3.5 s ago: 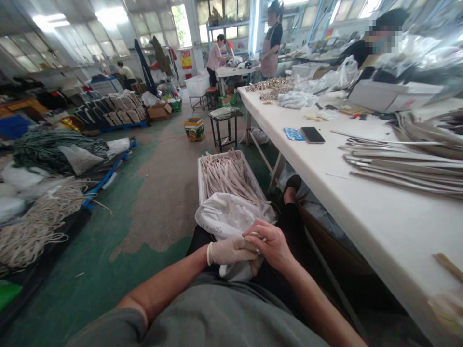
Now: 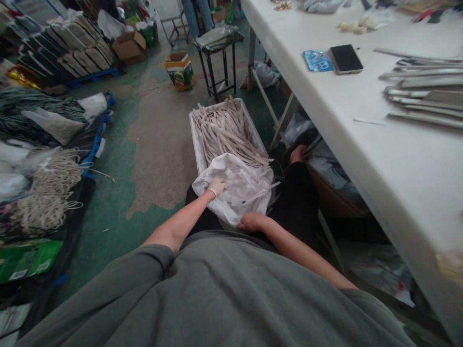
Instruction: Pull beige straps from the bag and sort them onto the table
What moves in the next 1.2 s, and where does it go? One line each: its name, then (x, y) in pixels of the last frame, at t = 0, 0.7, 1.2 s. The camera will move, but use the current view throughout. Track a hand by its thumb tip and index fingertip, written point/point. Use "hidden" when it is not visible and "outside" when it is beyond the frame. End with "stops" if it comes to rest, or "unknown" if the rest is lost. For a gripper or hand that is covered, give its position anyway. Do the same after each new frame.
white plastic bag: (237, 190) (234, 200) (234, 200)
left hand: (228, 183)/(228, 187) (212, 215)/(216, 209) (208, 213)/(205, 184)
right hand: (235, 220)/(237, 215) (232, 176)/(220, 182) (230, 166)/(226, 176)

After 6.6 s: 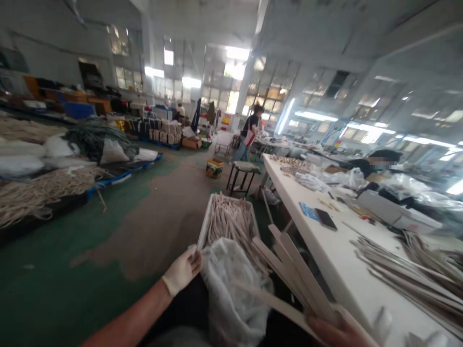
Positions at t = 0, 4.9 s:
bundle of flat beige straps: (300, 284) (294, 304)
left hand: (196, 249)/(196, 250) (212, 249)/(216, 248)
right hand: (305, 308)/(310, 320) (274, 331)/(268, 328)

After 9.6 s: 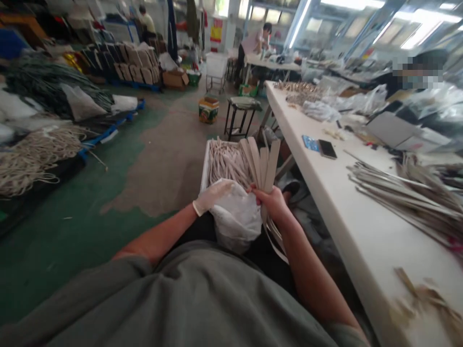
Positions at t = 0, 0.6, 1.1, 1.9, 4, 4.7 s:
white plastic bag: (236, 216) (234, 214) (231, 211) (229, 206) (237, 219) (229, 214)
bundle of flat beige straps: (263, 178) (257, 178) (256, 187) (256, 189) hidden (262, 220)
left hand: (233, 187)/(236, 185) (250, 208)/(249, 215) unknown
right hand: (252, 188)/(250, 187) (248, 190)/(247, 191) (246, 197)/(246, 199) (246, 198)/(246, 199) unknown

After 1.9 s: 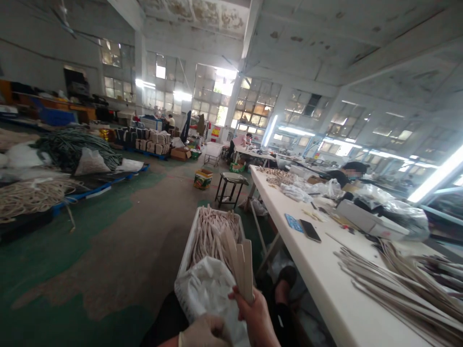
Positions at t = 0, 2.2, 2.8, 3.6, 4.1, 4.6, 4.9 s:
white plastic bag: (210, 297) (219, 322) (209, 312) (208, 307) (215, 308) (206, 300) (207, 305)
bundle of flat beige straps: (242, 272) hidden (250, 326) (240, 321) (224, 345) (235, 310) (240, 307)
left hand: (230, 344)/(227, 340) (197, 273)/(194, 275) (203, 269)/(205, 279) (204, 290)/(201, 295) (202, 301)/(202, 302) (200, 293)/(199, 298) (196, 291)/(195, 294)

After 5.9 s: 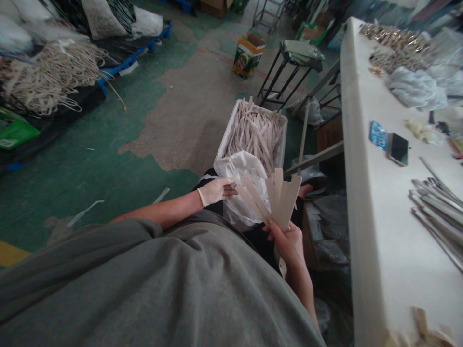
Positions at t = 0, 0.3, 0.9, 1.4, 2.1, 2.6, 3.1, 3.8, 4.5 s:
bundle of flat beige straps: (279, 205) (276, 207) (270, 201) (258, 197) (242, 193) (260, 206) (264, 207) (311, 207) (294, 204)
left hand: (234, 180)/(236, 184) (236, 181)/(235, 184) (241, 188)/(237, 189) unknown

